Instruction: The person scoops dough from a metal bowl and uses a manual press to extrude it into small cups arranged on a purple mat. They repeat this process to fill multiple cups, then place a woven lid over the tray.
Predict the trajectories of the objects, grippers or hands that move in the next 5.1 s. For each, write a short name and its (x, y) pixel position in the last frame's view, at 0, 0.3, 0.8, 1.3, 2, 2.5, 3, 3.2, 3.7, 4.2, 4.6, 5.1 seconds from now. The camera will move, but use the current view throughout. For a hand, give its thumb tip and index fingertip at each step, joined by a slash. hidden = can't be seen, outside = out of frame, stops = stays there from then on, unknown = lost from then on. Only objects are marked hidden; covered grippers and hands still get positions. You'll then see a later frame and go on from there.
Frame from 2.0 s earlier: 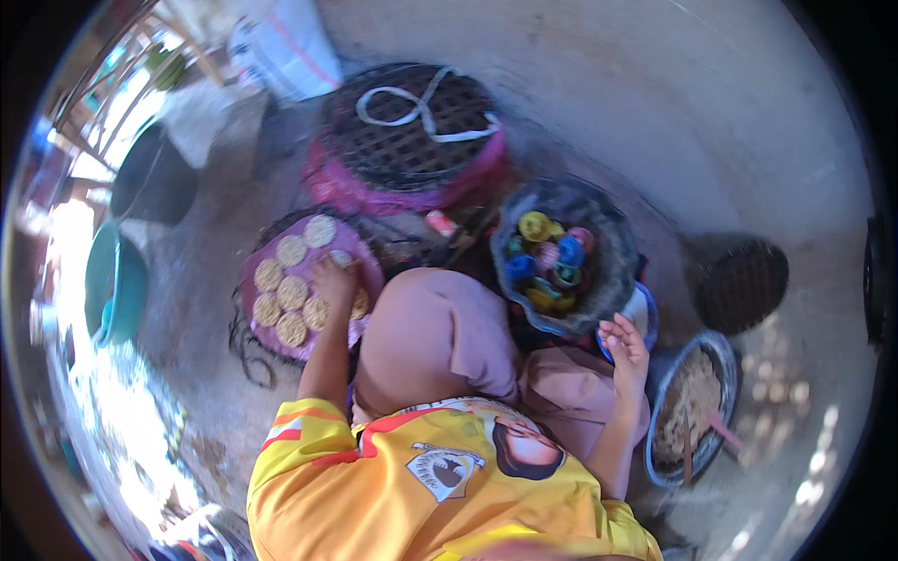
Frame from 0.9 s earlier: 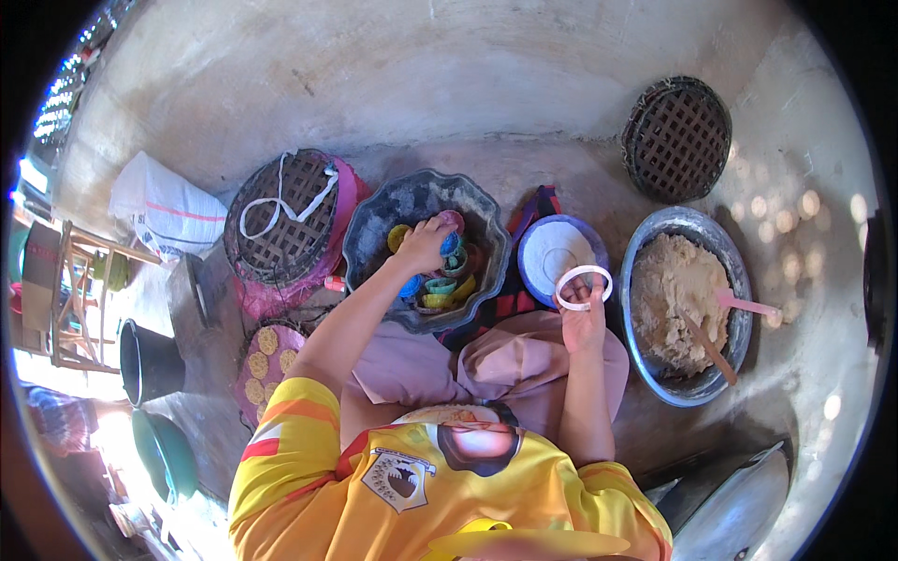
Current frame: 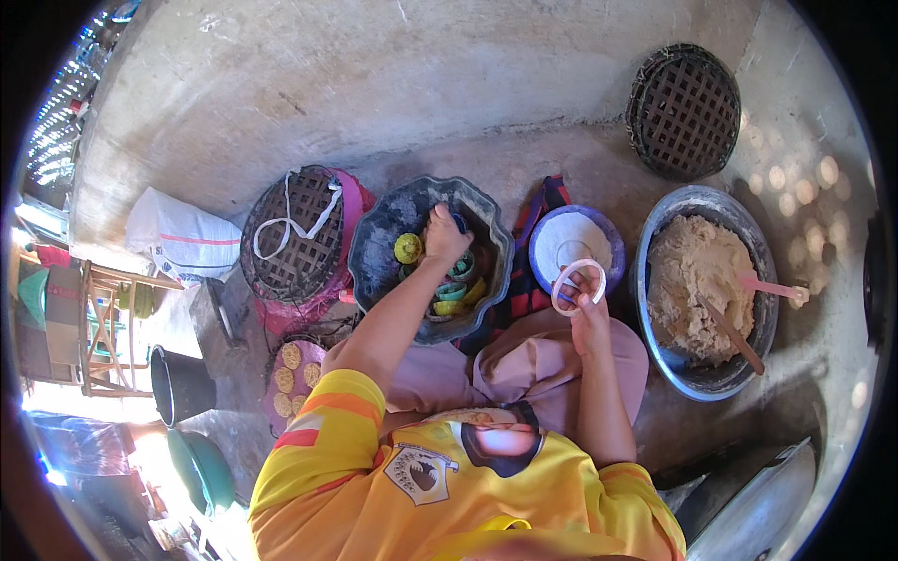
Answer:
white plastic ring: (579, 286) (578, 284) (589, 281) (613, 264) (626, 261) (629, 264) (632, 269) (632, 267) (625, 272) (631, 272) (622, 265) (620, 267)
small blue cup: (456, 222) (459, 251) (427, 235) (293, 432) (301, 431) (278, 419) (315, 340) (316, 339) (293, 332) (452, 267) stops
woven tray with white strap: (292, 229) (292, 229) (292, 229) (292, 229) (292, 229) (292, 229) (292, 229) (292, 229) (292, 229) (292, 229) (299, 231) (214, 171)
left hand: (468, 233)/(442, 205) (465, 271)/(464, 229) (431, 266)/(422, 214) (304, 427)/(289, 423) (305, 427)/(296, 429) (288, 416)/(268, 418) (325, 347)/(296, 339) (328, 346)/(300, 337) (309, 329)/(282, 324) (347, 247)/(327, 232) (300, 268)/(307, 292) (211, 210)/(206, 207)
right hand: (583, 297)/(586, 262) (582, 296)/(584, 260) (599, 287)/(597, 261) (626, 260)/(616, 245) (631, 256)/(633, 243) (632, 258)/(637, 245) (640, 260)/(637, 251) (642, 264)/(638, 252) (637, 270)/(637, 256) (643, 269)/(638, 255) (637, 260)/(624, 252) (638, 266)/(627, 252)

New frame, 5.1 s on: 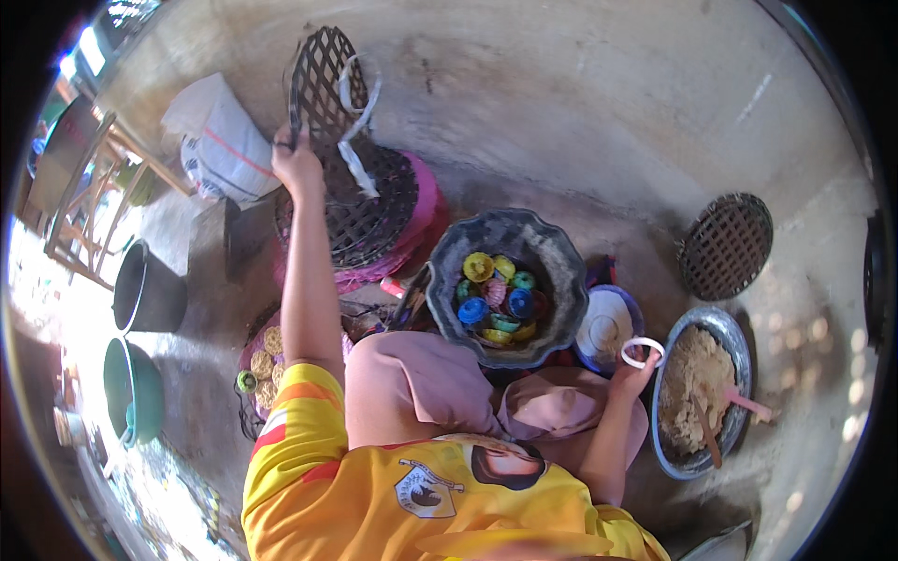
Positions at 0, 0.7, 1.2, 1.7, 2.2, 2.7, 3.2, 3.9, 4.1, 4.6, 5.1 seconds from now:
woven tray with white strap: (326, 93) (536, 148) (545, 149) stops
round woven bamboo tray: (354, 205) (354, 205) (354, 205) (337, 199) (330, 187) (448, 239) (510, 297) stops
round pink-purple mat: (421, 208) (421, 208) (421, 208) (421, 208) (421, 208) (421, 208) (421, 208) (307, 262) (310, 257) (292, 217) (369, 155)
left hand: (304, 130)/(299, 125) (508, 98)/(504, 86) (368, 195)/(344, 197) (307, 233)/(311, 246) (300, 220)/(293, 220) (355, 262)/(342, 237) (400, 277)/(403, 264) (307, 275)/(307, 270) (307, 268)/(307, 266) (291, 223)/(291, 228) (423, 160)/(424, 155)

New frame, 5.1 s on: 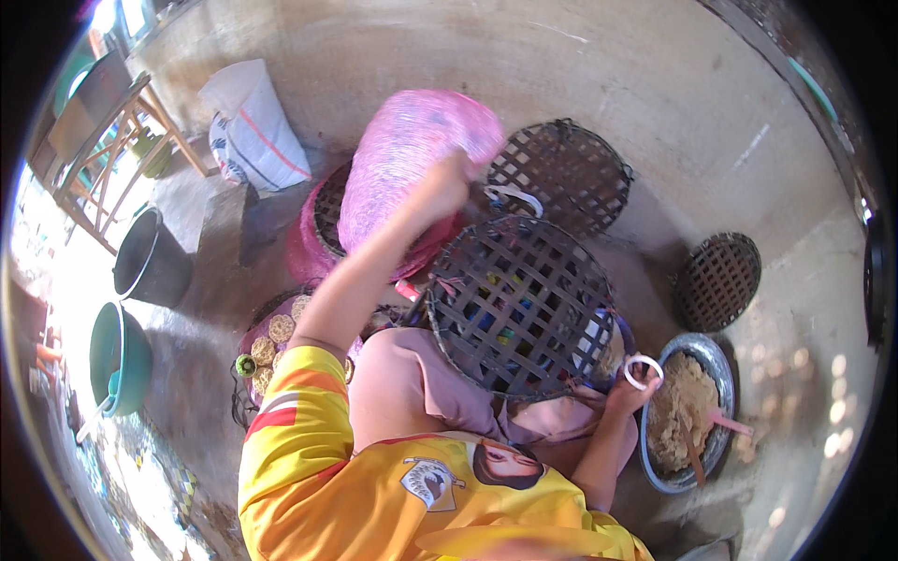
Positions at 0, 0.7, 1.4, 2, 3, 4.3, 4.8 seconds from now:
white plastic ring: (643, 372) (624, 347) (525, 312) (477, 316) hidden (485, 319) (485, 319)
round pink-purple mat: (407, 161) (523, 297) (524, 303) stops
two-handled dough press body: hidden hidden hidden (429, 288) (515, 344) (566, 216) (576, 215)
wooden press plunger: hidden hidden hidden hidden (537, 294) (566, 305) (578, 290)
small red and white can: (407, 290) (407, 290) (407, 290) hidden hidden (583, 249) (594, 245)
left hand: (460, 173)/(459, 169) (542, 383)/(552, 368) (452, 293)/(454, 280) (414, 293)/(420, 284) (529, 331)/(545, 302) (590, 232)/(591, 222) (604, 225)/(603, 202)
right hand: (660, 382)/(652, 361) (599, 365)/(640, 325) (512, 344)/(527, 282) (475, 351)/(476, 285) (546, 362)/(578, 327) (605, 333)/(611, 305) (602, 312)/(611, 287)

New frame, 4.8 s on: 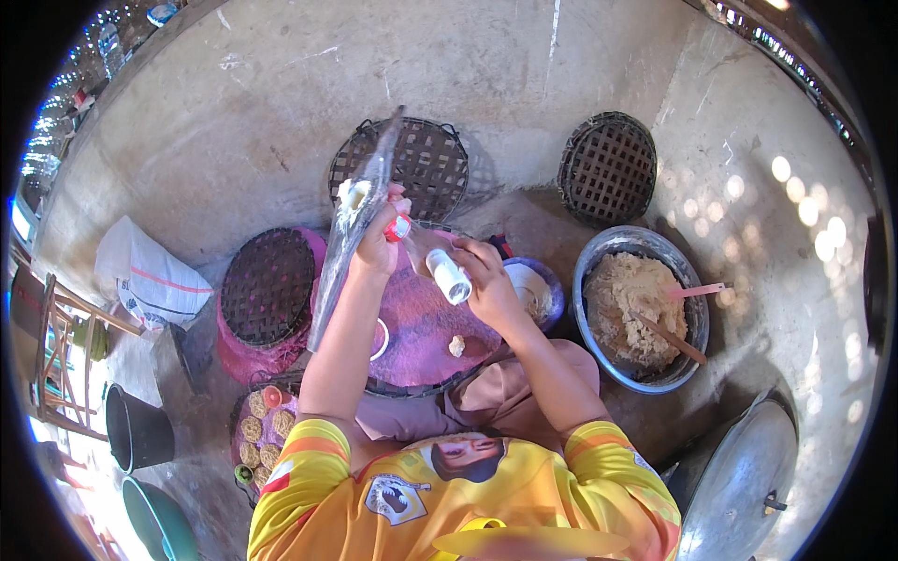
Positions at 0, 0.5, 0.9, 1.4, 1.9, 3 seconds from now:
two-handled dough press body: (354, 219) (366, 249) (213, 318) (255, 277) (437, 250) (469, 249)
wooden press plunger: (441, 266) (448, 243) (337, 278) (331, 281) hidden (363, 263)
small red and white can: (397, 229) (322, 259) (261, 287) hidden hidden hidden
small lump of dough: (456, 345) (456, 345) (443, 349) (431, 352) hidden (537, 538)
left hand: (398, 206)/(388, 185) (392, 221)/(366, 208) (237, 281)/(232, 259) (292, 248)/(266, 228) (461, 251)/(445, 209) (466, 242)/(458, 216)
right hand: (463, 276)/(452, 250) (444, 266)/(450, 258) (464, 339)/(461, 318) (468, 330)/(468, 305) (449, 264)/(452, 215) (522, 328)/(492, 235)

